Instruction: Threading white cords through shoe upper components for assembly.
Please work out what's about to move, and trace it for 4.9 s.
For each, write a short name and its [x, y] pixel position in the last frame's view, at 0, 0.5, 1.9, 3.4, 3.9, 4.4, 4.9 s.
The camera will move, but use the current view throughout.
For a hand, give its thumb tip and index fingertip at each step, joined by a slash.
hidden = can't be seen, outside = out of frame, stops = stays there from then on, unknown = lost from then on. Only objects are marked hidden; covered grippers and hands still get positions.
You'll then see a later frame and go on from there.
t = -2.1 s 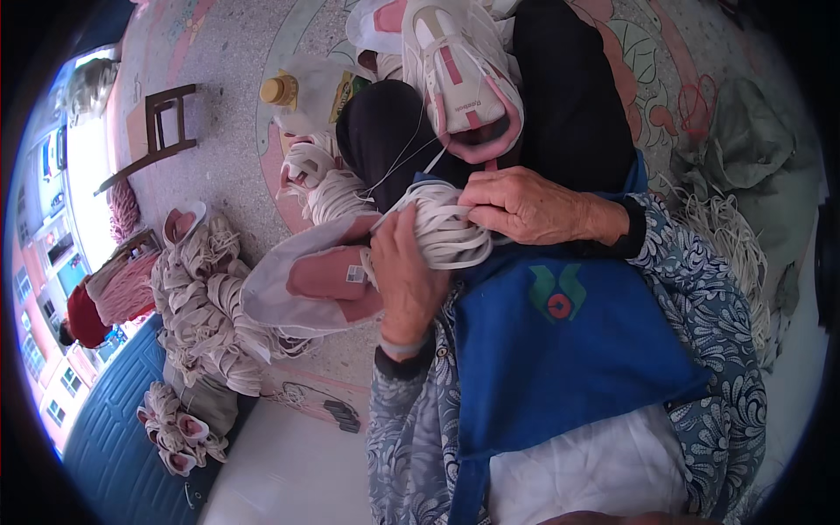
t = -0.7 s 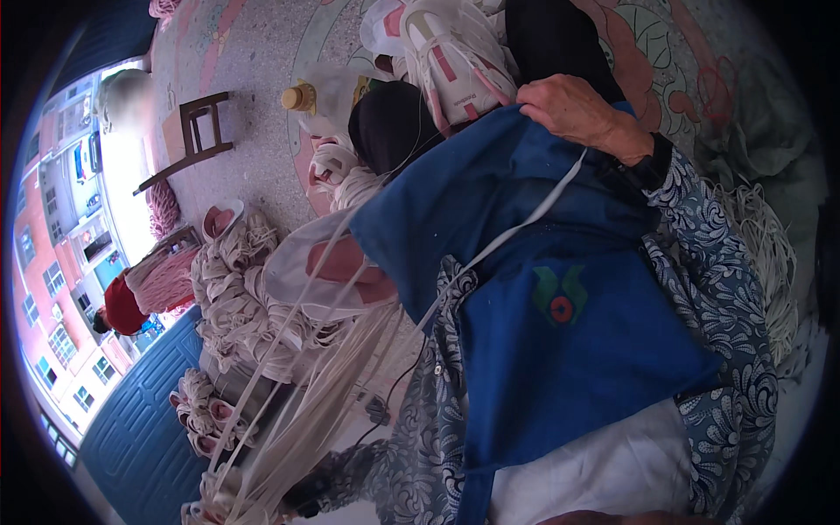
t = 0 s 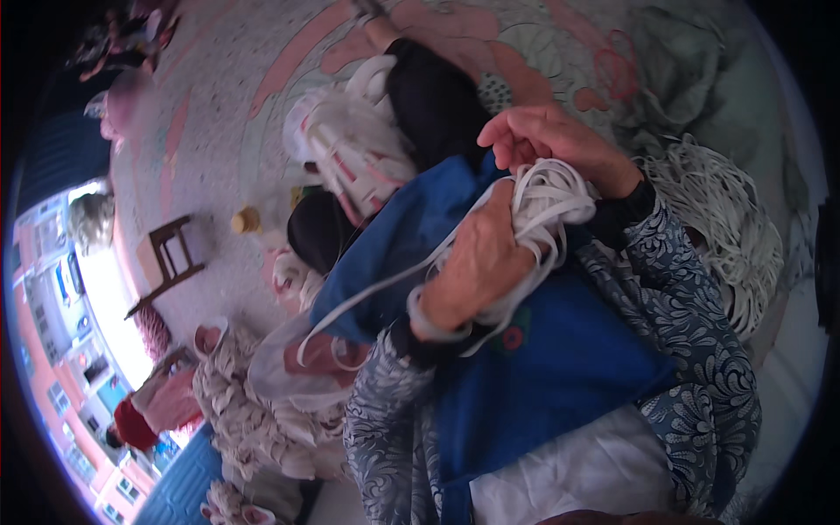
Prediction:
bundle of white shoelaces: [535, 226] [513, 231] [447, 239] [523, 227] [516, 218] [521, 219] [516, 209]
single white shoelace: hidden hidden [359, 127] [548, 36] [567, 99] hidden hidden
left hand: [545, 235]/[522, 195] [490, 202]/[467, 158] [379, 190]/[403, 184] [484, 246]/[474, 247] [486, 229]/[470, 212] [499, 203]/[485, 180] [507, 200]/[482, 168]
right hand: [512, 115]/[489, 142] [552, 179]/[542, 174] [368, 111]/[341, 140] [637, 14]/[624, 10] [581, 43]/[572, 40] [539, 171]/[512, 152] [529, 189]/[515, 167]

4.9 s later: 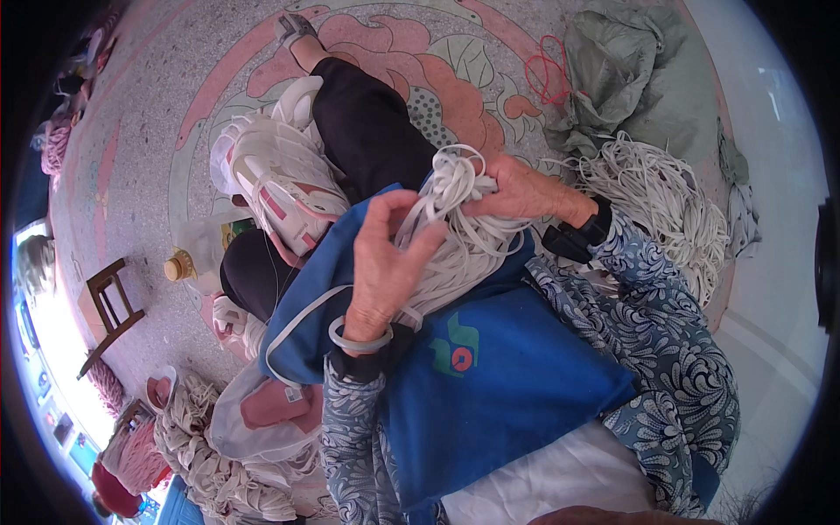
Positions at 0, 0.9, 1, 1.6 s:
bundle of white shoelaces: [459, 236] [499, 227] stops
single white shoelace: hidden [550, 150] [554, 145] [629, 82]
left hand: [447, 225]/[418, 193] [483, 219]/[475, 179] stops
right hand: [468, 209]/[451, 187] [573, 130]/[577, 124] [573, 120]/[574, 120] [672, 31]/[652, 28]

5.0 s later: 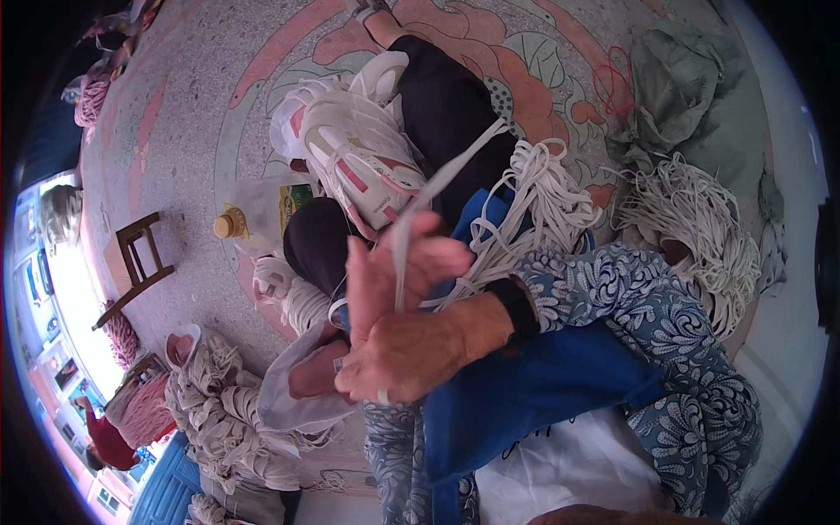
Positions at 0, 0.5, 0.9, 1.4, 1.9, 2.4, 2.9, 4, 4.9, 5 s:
single white shoelace: [440, 181] [403, 269] [411, 237] [398, 240] [398, 248] [404, 242] [380, 258] [379, 252] [422, 236] [424, 234]
left hand: [358, 231]/[437, 223] [212, 335]/[215, 322] [335, 251]/[358, 235] [412, 243]/[425, 226] [421, 257]/[434, 262] [447, 272]/[443, 258] [354, 255]/[374, 231] [380, 250]/[400, 241] [348, 178]/[326, 175] [373, 184]/[354, 179]
right hand: [376, 391]/[375, 382] [488, 210]/[487, 204] [554, 139]/[522, 111] [424, 241]/[431, 240] [395, 222]/[401, 242] [407, 257]/[414, 257] [411, 270]/[400, 257] [395, 255]/[396, 252] [377, 141]/[382, 136] [382, 142]/[388, 137]

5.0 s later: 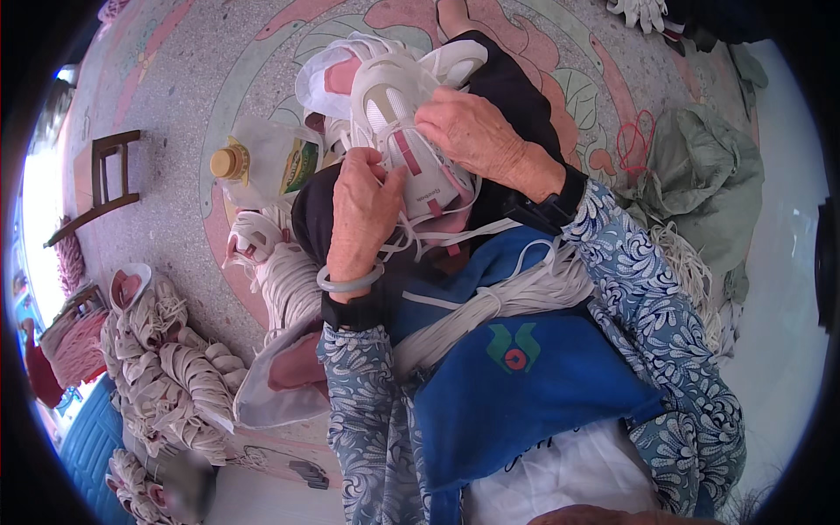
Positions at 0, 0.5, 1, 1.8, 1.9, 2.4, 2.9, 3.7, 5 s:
single white shoelace: [440, 235] [441, 238] [435, 244] [426, 246] [425, 247] [427, 243] [428, 245] [411, 238] [388, 255]
left hand: [400, 168]/[377, 157] [391, 111]/[364, 112] [392, 112]/[382, 111] [376, 112]/[388, 109] [376, 112]/[387, 111] [371, 108]/[368, 107] [393, 154]/[389, 145] [370, 194]/[358, 191] [347, 206]/[364, 200]
right hand: [424, 128]/[430, 124] [425, 131]/[428, 126] [424, 139]/[427, 138] [412, 147]/[410, 142] [417, 152]/[413, 151] [410, 142]/[407, 131] [438, 139]/[434, 124] [411, 162]/[401, 148] [429, 281]/[423, 300]

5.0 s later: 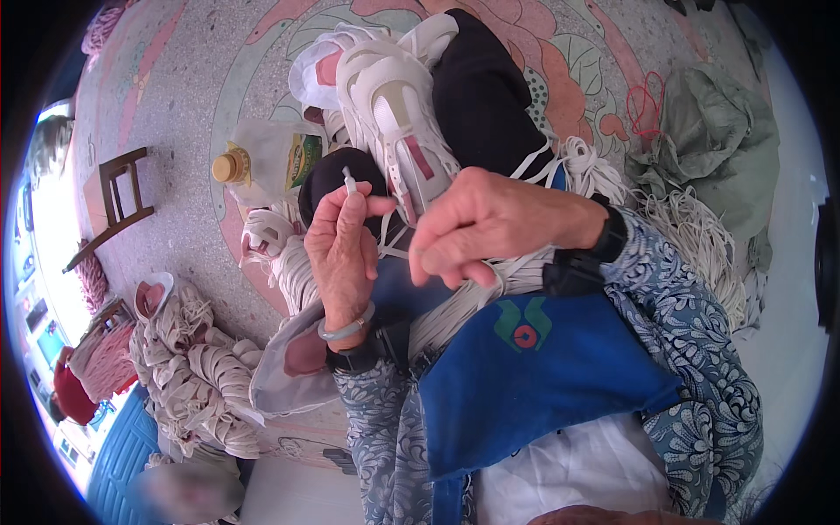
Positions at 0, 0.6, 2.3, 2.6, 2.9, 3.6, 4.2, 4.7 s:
single white shoelace: [391, 236] [424, 220] [513, 108] [510, 114] [507, 114] [530, 140] [526, 211] [451, 211]
white and pink shoe upper: [408, 142] [408, 142] [408, 142] [421, 128] [442, 124] stops
left hand: [349, 191]/[367, 184] [404, 194]/[418, 197] [420, 192]/[409, 196] [429, 199]/[441, 204] [401, 175]/[430, 183] [375, 159]/[387, 145] [495, 173]/[486, 166] [374, 246]/[384, 239]
right hand: [429, 260]/[427, 279] [407, 169]/[390, 173] [615, 47]/[598, 32] [434, 158]/[446, 129] [435, 141]/[437, 126] [419, 364]/[390, 350] outside [398, 517]/[391, 503]

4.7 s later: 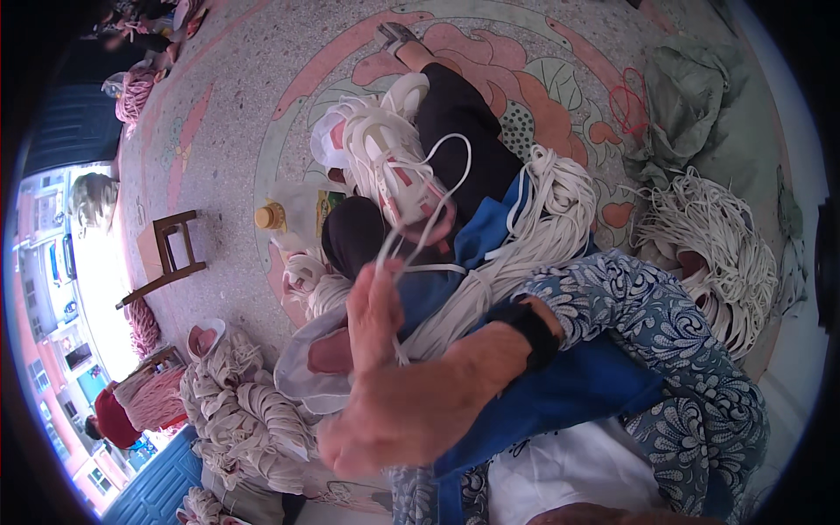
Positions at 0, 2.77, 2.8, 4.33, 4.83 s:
single white shoelace: [420, 230] [600, 168] [603, 166] [559, 171] [430, 254]
left hand: [381, 274]/[391, 270] [395, 161]/[398, 161] [394, 163]/[396, 164] [400, 175]/[405, 177] [395, 217]/[407, 225]

